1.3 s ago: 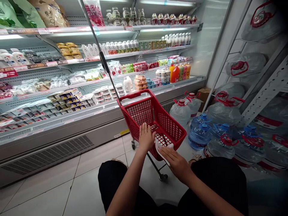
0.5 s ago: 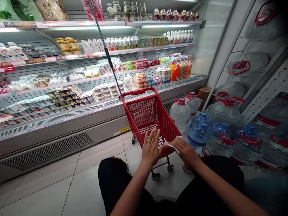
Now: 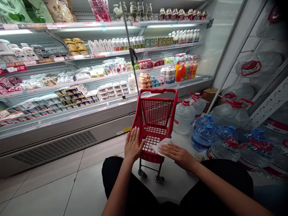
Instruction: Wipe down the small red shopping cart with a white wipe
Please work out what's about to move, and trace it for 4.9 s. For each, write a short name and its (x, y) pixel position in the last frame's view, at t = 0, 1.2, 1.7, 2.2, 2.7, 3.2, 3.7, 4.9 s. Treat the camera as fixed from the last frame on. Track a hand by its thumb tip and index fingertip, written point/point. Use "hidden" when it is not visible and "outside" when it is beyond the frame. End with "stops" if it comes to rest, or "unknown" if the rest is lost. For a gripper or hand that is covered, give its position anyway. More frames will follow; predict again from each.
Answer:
small red shopping cart: (154, 127) (172, 124) (173, 124) (174, 124) (170, 122) (164, 121) (168, 120) (173, 120)
white wipe: (160, 146) (158, 139) (208, 115) (183, 125) (199, 113) (162, 133) (176, 120) (178, 143)
left hand: (146, 140)/(141, 128) (155, 141)/(152, 132) (148, 137)/(145, 129) (150, 139)/(147, 130) (153, 141)/(149, 130) (158, 145)/(151, 131) (152, 143)/(148, 129) (166, 144)/(163, 128)
right hand: (173, 153)/(159, 151) (165, 145)/(154, 137) (212, 124)/(206, 112) (190, 133)/(182, 124) (198, 121)/(196, 110) (163, 138)/(157, 130) (178, 125)/(174, 116) (181, 154)/(177, 141)

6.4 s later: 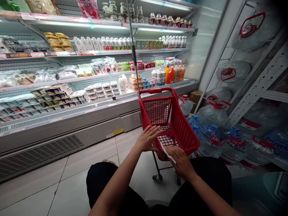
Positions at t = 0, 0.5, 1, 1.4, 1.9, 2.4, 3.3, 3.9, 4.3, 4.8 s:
small red shopping cart: (166, 125) (163, 124) (151, 124) (143, 124) (145, 125) (146, 125) (148, 122) (149, 125) (146, 122) (145, 121)
white wipe: (167, 153) (173, 147) (168, 146) (163, 136) (170, 133) (153, 128) (136, 126) (145, 128) (167, 129) (155, 129)
left hand: (161, 153)/(163, 132) (166, 152)/(164, 132) (155, 145)/(156, 129) (150, 139)/(148, 125) (136, 131)/(135, 118) (132, 130)/(131, 116) (131, 128)/(132, 115) (140, 133)/(141, 122) (140, 131)/(138, 119) (144, 135)/(146, 122)
right hand: (170, 158)/(165, 147) (172, 154)/(169, 143) (167, 154)/(166, 141) (160, 140)/(159, 129) (169, 134)/(169, 125) (152, 132)/(149, 123) (130, 128)/(126, 121) (145, 130)/(142, 122) (168, 132)/(164, 125) (157, 130)/(153, 125)

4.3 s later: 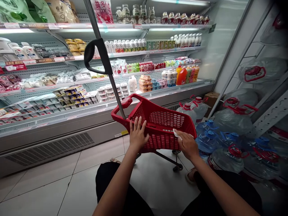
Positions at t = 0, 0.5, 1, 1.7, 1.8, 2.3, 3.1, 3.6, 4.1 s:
small red shopping cart: (155, 125) (154, 124) (156, 126) (164, 127) (163, 128) (161, 127) (155, 129) (152, 128) (153, 128)
white wipe: (177, 134) (164, 133) (162, 136) (172, 156) (179, 155) (183, 154) (168, 143) (161, 153) (160, 141)
left hand: (148, 134)/(147, 121) (152, 138)/(155, 125) (159, 135)/(160, 126) (165, 138)/(161, 128) (162, 138)/(159, 127) (176, 148)/(171, 134) (161, 149)/(156, 134) (159, 149)/(154, 133) (152, 146)/(146, 132)
right hand: (179, 137)/(174, 129) (166, 135)/(162, 129) (165, 140)/(160, 130) (175, 162)/(167, 154) (184, 161)/(176, 154) (177, 163)/(172, 153) (180, 148)/(169, 142) (167, 164)/(155, 160) (164, 146)/(155, 141)

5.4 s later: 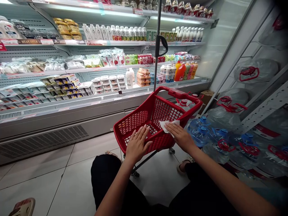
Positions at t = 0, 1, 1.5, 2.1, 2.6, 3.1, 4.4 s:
small red shopping cart: (156, 124) (153, 123) (152, 123) (153, 123) (146, 122) (147, 122) (149, 122)
white wipe: (166, 125) (187, 109) (183, 111) (179, 114) (163, 118) (159, 119) (162, 130)
left hand: (152, 142)/(150, 127) (152, 143)/(150, 128) (154, 144)/(152, 129) (153, 143)/(150, 128) (154, 139)/(149, 124) (145, 145)/(138, 127) (152, 152)/(150, 131)
right hand: (175, 133)/(166, 125) (190, 117)/(185, 107) (188, 117)/(182, 108) (184, 121)/(178, 112) (165, 122)/(160, 117) (162, 122)/(157, 115) (166, 132)/(160, 124)

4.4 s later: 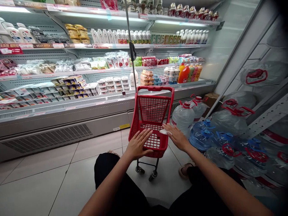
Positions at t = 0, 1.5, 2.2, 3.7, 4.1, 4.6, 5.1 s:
small red shopping cart: (151, 123) (155, 120) (159, 121) (163, 124) stops
white wipe: (165, 131) (174, 136) (185, 142) (175, 130) (152, 123) (155, 126) (183, 132)
left hand: (154, 152)/(152, 132) (161, 145)/(155, 125) (159, 142)/(162, 125) (147, 128)/(151, 115) (142, 125)/(148, 113) (144, 127)/(150, 114) (146, 127)/(150, 114)
right hand: (168, 133)/(163, 125) (174, 141)/(172, 130) (181, 145)/(184, 134) (170, 135)/(169, 125) (146, 129)/(141, 118) (146, 131)/(143, 119) (180, 138)/(178, 126)

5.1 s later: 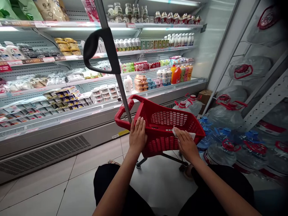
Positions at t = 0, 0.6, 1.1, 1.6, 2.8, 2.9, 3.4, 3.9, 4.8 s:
small red shopping cart: (160, 127) (157, 124) (158, 124) (154, 122) (149, 124) (148, 124) (150, 130) stops
white wipe: (181, 134) (178, 134) (165, 131) (167, 134) (176, 138) (171, 144) (183, 141) (163, 157) (158, 141)
left hand: (144, 133)/(146, 120) (144, 133)/(145, 119) (149, 136)/(152, 122) (159, 143)/(160, 126) (163, 142)/(158, 131) (162, 142)/(157, 130) (154, 149)/(157, 137) (151, 147)/(144, 136) (150, 147)/(144, 133)
right hand: (179, 140)/(175, 128) (176, 139)/(172, 128) (165, 138)/(159, 128) (168, 140)/(163, 130) (177, 147)/(171, 137) (170, 154)/(164, 143) (187, 146)/(179, 139) (172, 165)/(160, 160) (163, 144)/(154, 140)

